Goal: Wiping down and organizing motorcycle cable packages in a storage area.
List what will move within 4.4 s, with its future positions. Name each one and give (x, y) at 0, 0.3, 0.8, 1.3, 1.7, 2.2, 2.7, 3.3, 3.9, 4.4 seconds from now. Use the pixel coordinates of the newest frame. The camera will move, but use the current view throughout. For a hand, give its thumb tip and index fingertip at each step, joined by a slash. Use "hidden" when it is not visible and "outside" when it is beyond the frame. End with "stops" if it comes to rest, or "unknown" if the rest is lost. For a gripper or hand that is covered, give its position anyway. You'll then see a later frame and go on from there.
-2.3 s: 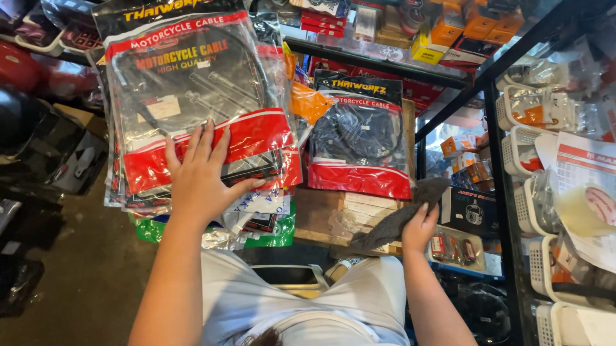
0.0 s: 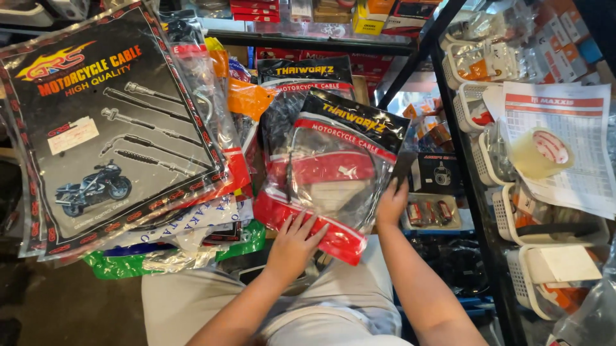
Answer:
red and black Thaiworkz cable package: (334, 175) (335, 176) (331, 176) (329, 176) (331, 174) (333, 176) (339, 171) (350, 163) (336, 155) (335, 161)
dark gray wiping cloth: (402, 168) (404, 176) (396, 183) (340, 204) (339, 196) (326, 201) (331, 193) (343, 160) (333, 161) (331, 191)
left hand: (319, 244)/(328, 226) (314, 250)/(325, 227) (316, 255)/(326, 229) (295, 249)/(306, 230) (287, 260)/(303, 231) (289, 267)/(304, 231) (300, 273)/(315, 230) (308, 259)/(329, 228) (323, 256)/(335, 225) (326, 262)/(336, 230)
right hand: (396, 178)/(403, 174) (406, 180)/(411, 177) (381, 218)/(390, 202) (334, 220)/(328, 206) (329, 212)/(328, 193) (299, 210)/(287, 192) (308, 201)/(291, 181) (311, 167)/(306, 151) (323, 179)/(311, 163) (333, 205)/(317, 193)

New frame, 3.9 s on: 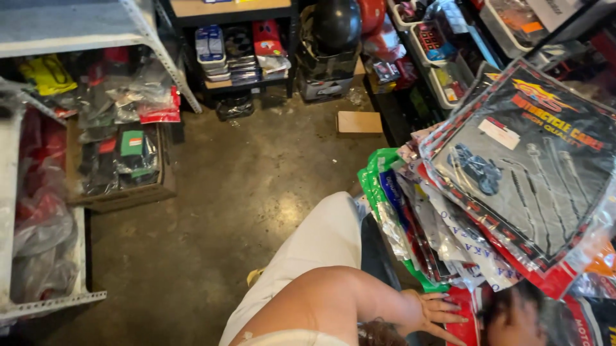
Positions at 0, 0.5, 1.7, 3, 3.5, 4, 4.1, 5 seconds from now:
red and black Thaiworkz cable package: (549, 322) (536, 321) (542, 321) (549, 326) (552, 341) (528, 344) (525, 336) (524, 335)
dark gray wiping cloth: (534, 317) (476, 315) (484, 315) (474, 311) (494, 325) (474, 320) (475, 319) (467, 314)
left hand: (412, 333)/(459, 342) (406, 338)/(450, 343) (407, 341)/outside (419, 335)/(443, 330) (401, 326)/(437, 329) (391, 313)/(425, 320) (394, 308)/(427, 319) (389, 311)/(424, 299)
right hand: (501, 310)/(514, 290) (460, 322)/(464, 299) (484, 313)/(484, 297) (463, 311)/(472, 293) (460, 295)/(466, 280) (448, 280)/(463, 264) (448, 277)/(464, 262) (447, 271)/(460, 259)

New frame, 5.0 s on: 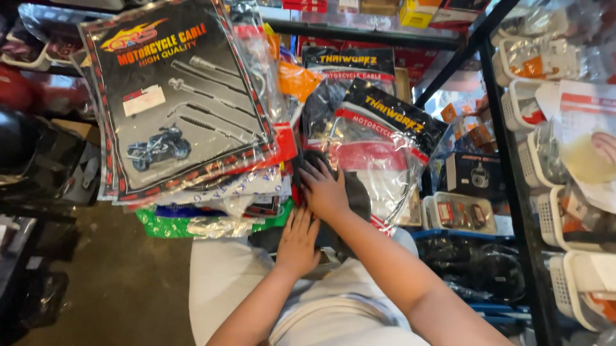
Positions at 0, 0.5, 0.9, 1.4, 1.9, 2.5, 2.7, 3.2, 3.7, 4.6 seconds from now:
dark gray wiping cloth: (342, 190) (342, 197) (340, 194) (352, 195) (350, 206) (346, 180) (346, 188) (344, 199) (344, 182) (337, 180)
right hand: (303, 187)/(300, 170) (313, 204)/(301, 192) (309, 201)/(306, 183) (324, 179)/(322, 159) (330, 217)/(323, 198) (322, 156)/(322, 139) (324, 180)/(320, 162) (322, 200)/(324, 181) (324, 163)/(320, 144) (311, 152)/(320, 133)

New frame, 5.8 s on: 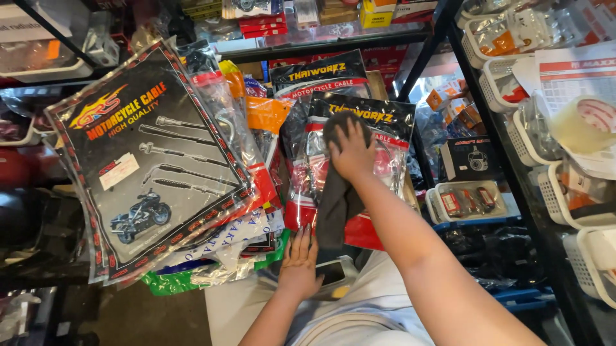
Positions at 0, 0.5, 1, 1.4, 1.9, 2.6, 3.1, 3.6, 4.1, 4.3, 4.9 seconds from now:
dark gray wiping cloth: (339, 183) (352, 227) (356, 221) (372, 227) (371, 227) (370, 191) (366, 185) (354, 196) (374, 176) (370, 190) (344, 202)
left hand: (325, 277)/(316, 235) (325, 279)/(321, 236) (351, 240)/(337, 208) (349, 231)/(336, 200) (349, 232)/(336, 201) (338, 237)/(339, 204) (339, 242)/(337, 205) (346, 244)/(336, 205) (352, 237)/(344, 213) (348, 239)/(344, 223) (349, 244)/(344, 226)
right hand: (329, 144)/(335, 128) (336, 215)/(338, 192) (341, 231)/(336, 206) (367, 221)/(361, 202) (363, 226)/(366, 200) (373, 160)/(388, 142) (358, 147)/(371, 126) (336, 184)/(339, 162) (384, 138)/(396, 128) (357, 160)/(359, 139) (325, 201)/(311, 183)

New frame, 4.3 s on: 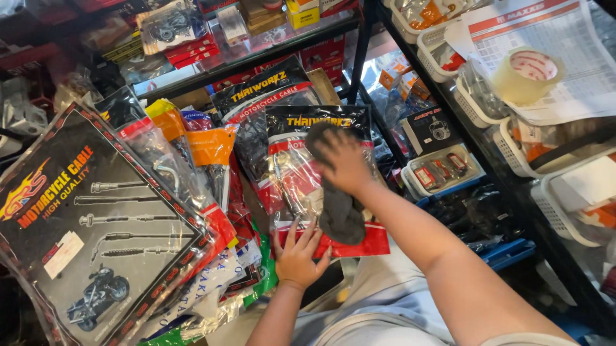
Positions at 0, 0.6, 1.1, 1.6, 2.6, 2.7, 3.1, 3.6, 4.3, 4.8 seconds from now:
dark gray wiping cloth: (339, 190) (317, 209) (310, 209) (281, 189) (309, 183) (306, 176) (297, 196) (318, 171) (322, 178) (291, 196)
left hand: (328, 247)/(321, 231) (332, 250)/(323, 233) (341, 258)/(324, 241) (342, 268)/(327, 231) (332, 267)/(329, 230) (331, 265)/(329, 231) (334, 270)/(328, 230) (336, 273)/(329, 233) stops
right hand: (318, 164)/(315, 142) (297, 213)/(279, 199) (282, 200)/(266, 183) (257, 160)/(255, 137) (311, 145)/(325, 124) (304, 137)/(317, 116) (284, 187)/(275, 164) (320, 126)/(335, 112) (316, 148)/(328, 127) (271, 190)/(263, 168)

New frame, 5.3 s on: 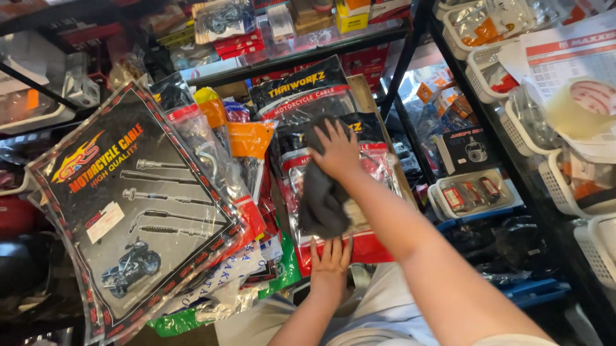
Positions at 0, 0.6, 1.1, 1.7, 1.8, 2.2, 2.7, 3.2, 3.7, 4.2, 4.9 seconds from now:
dark gray wiping cloth: (323, 185) (315, 204) (331, 183) (342, 231) (347, 225) (337, 173) (368, 260) (349, 214) (323, 254) (375, 264) (477, 227)
left hand: (353, 289)/(350, 240) (352, 290)/(349, 243) (354, 286)/(349, 241) (355, 287)/(349, 243) (356, 287)/(349, 244) (350, 283)/(349, 241) (353, 266)/(350, 238) (349, 289)/(342, 249) (342, 297)/(326, 255) (338, 288)/(321, 251) (352, 245)/(358, 220)
right hand: (307, 150)/(314, 129) (299, 197)/(293, 171) (325, 146)/(337, 127) (341, 217)/(345, 195) (348, 202)/(359, 181) (344, 133)/(359, 119) (365, 243)/(361, 217) (343, 174)/(353, 152) (293, 242)/(285, 223) (372, 248)/(367, 226) (515, 210)/(517, 201)

